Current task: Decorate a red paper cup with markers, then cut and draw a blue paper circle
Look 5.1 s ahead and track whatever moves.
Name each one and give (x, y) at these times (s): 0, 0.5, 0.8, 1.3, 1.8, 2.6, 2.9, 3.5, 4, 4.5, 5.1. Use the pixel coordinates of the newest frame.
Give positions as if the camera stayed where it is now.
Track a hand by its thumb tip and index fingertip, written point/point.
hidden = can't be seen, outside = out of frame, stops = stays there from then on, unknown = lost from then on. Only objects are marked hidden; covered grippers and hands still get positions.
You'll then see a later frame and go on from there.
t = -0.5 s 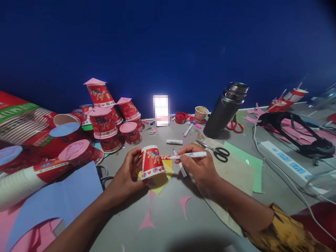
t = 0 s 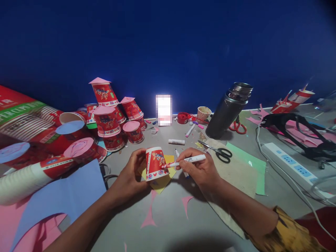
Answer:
red patterned paper cup: (156, 164) (151, 161) (155, 161) (157, 163) (156, 164) (156, 163) (157, 164) (157, 169) (159, 171) (158, 173) (158, 174)
white marker with red tip: (185, 161) (180, 159) (180, 161) (178, 167) (184, 169) (187, 159) (188, 156) (189, 160) (187, 164) (184, 170) (187, 170)
left hand: (160, 178)/(149, 153) (151, 172)/(139, 150) (156, 174)/(143, 151) (153, 179)/(151, 148) (155, 178)/(149, 153) (155, 178)/(149, 152) (155, 179)/(149, 152) (154, 181)/(153, 154) (156, 181)/(156, 156) (158, 183)/(157, 158) (158, 183)/(157, 158)
right hand: (178, 161)/(178, 164) (167, 174)/(172, 162) (174, 169)/(173, 165) (173, 173)/(168, 169) (178, 169)/(172, 172) (182, 159)/(180, 164) (183, 156)/(181, 159) (183, 160)/(180, 161) (181, 164)/(175, 167) (177, 172)/(170, 171) (178, 169)/(174, 171)

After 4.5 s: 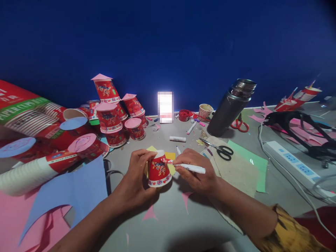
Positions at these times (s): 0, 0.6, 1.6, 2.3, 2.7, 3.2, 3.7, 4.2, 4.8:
red patterned paper cup: (159, 169) (159, 170) (158, 169) (157, 167) (162, 164) (157, 159) (154, 165) (157, 167) (158, 167)
white marker with red tip: (184, 166) (187, 166) (180, 162) (172, 169) (184, 155) (184, 154) (183, 169) stops
left hand: (159, 179)/(157, 154) (159, 179)/(158, 155) (157, 180)/(152, 147) (161, 178)/(151, 146) (159, 177)/(153, 148) (156, 173)/(148, 148) (151, 178)/(153, 152) (154, 179)/(157, 153) (154, 179)/(157, 151)
right hand: (177, 168)/(171, 167) (179, 165)/(174, 166) (169, 177)/(170, 170) (167, 178)/(166, 179) (178, 164)/(176, 165) (178, 163)/(175, 160) (178, 169)/(173, 169) (175, 172)/(169, 171) (176, 172)/(170, 171)

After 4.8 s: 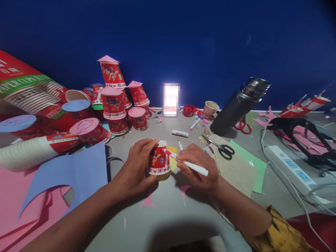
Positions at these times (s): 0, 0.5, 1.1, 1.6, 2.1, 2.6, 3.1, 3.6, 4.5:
red patterned paper cup: (160, 158) (159, 155) (160, 155) (161, 156) (165, 162) stops
white marker with red tip: (187, 163) (192, 155) (187, 157) (187, 152) (193, 145) (192, 143) (189, 150) (190, 152) (193, 151)
left hand: (154, 169)/(160, 142) (150, 167)/(156, 138) (151, 169)/(157, 142) (152, 170)/(158, 143) (158, 172)/(162, 145) (159, 176)/(164, 146) (159, 178)/(165, 146) (160, 176)/(165, 146) (158, 177)/(165, 147)
right hand: (179, 164)/(174, 162) (186, 154)/(182, 156) (180, 157)/(181, 160) (182, 152)/(183, 155) (187, 140)/(188, 147) (191, 139)/(189, 144) (188, 145)/(186, 149) (188, 150)/(185, 153) (189, 148)/(188, 152)

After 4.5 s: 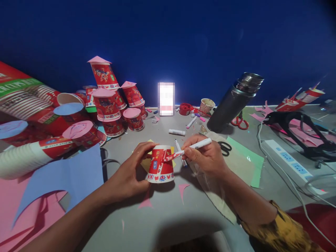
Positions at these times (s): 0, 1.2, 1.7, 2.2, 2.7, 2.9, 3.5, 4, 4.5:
white marker with red tip: (187, 150) (186, 160) (186, 158) (187, 155) (194, 145) (193, 145) (191, 145) (197, 135) (178, 141)
left hand: (154, 177)/(160, 147) (157, 177)/(158, 147) (159, 177)/(158, 147) (156, 176)/(158, 146) (155, 179)/(159, 147) (155, 179)/(159, 147) (156, 180)/(159, 147) (154, 180)/(158, 147) (154, 174)/(151, 139)
right hand: (183, 147)/(183, 151) (177, 161)/(179, 163) (177, 160)/(179, 164) (179, 155)/(181, 158) (186, 144)/(185, 147) (185, 145)/(184, 147) (185, 143)/(185, 147) (198, 131)/(194, 135) (168, 171)/(169, 139)

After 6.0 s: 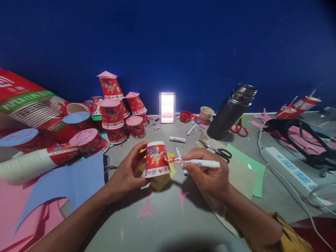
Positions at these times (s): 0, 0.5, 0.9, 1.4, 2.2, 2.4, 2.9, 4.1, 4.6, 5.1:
red patterned paper cup: (156, 160) (157, 161) (157, 162) (157, 164) (158, 168) (157, 168) hidden (156, 166) (153, 164) (155, 159)
white marker with red tip: (193, 162) (194, 159) (191, 163) (188, 167) (184, 168) (184, 170) (186, 166) (191, 159) (175, 173) (180, 157)
left hand: (155, 177)/(149, 145) (155, 178)/(149, 146) (154, 180)/(151, 147) (156, 176)/(154, 149) (158, 182)/(159, 152) (162, 181)/(158, 153) unknown
right hand: (181, 162)/(181, 163) (186, 156)/(187, 164) (182, 160)/(183, 167) (180, 165)/(179, 172) (177, 167)/(174, 172) (176, 167)/(176, 174) (179, 163)/(176, 167) (184, 161)/(179, 160) (169, 175)/(163, 173) (176, 162)/(172, 158)

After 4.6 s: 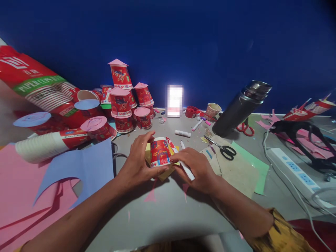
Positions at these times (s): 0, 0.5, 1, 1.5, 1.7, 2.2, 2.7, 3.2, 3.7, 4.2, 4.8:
red patterned paper cup: (160, 153) (163, 149) (157, 145) (156, 143) (156, 143) (157, 144) (149, 139) (149, 139) (151, 142) (153, 145) (154, 152)
white marker with red tip: (182, 163) (187, 149) (192, 150) (183, 144) (206, 126) (201, 126) stops
left hand: (164, 163)/(156, 133) (162, 160)/(158, 133) (158, 155)/(154, 131) (160, 152)/(149, 128) (160, 150)/(149, 129) (158, 150)/(147, 129) (148, 144)/(150, 132) (137, 133)/(152, 134) (141, 134)/(156, 138) (143, 135)/(159, 144) (147, 140)/(162, 154)
right hand: (175, 165)/(170, 162) (183, 153)/(179, 149) (186, 151)/(181, 146) (181, 150)/(177, 141) (203, 127)/(201, 124) (203, 129)/(203, 129) (204, 128)/(203, 128) (203, 126)/(201, 128) (201, 126)/(201, 131) (200, 129)/(197, 132) (196, 132)/(195, 127)

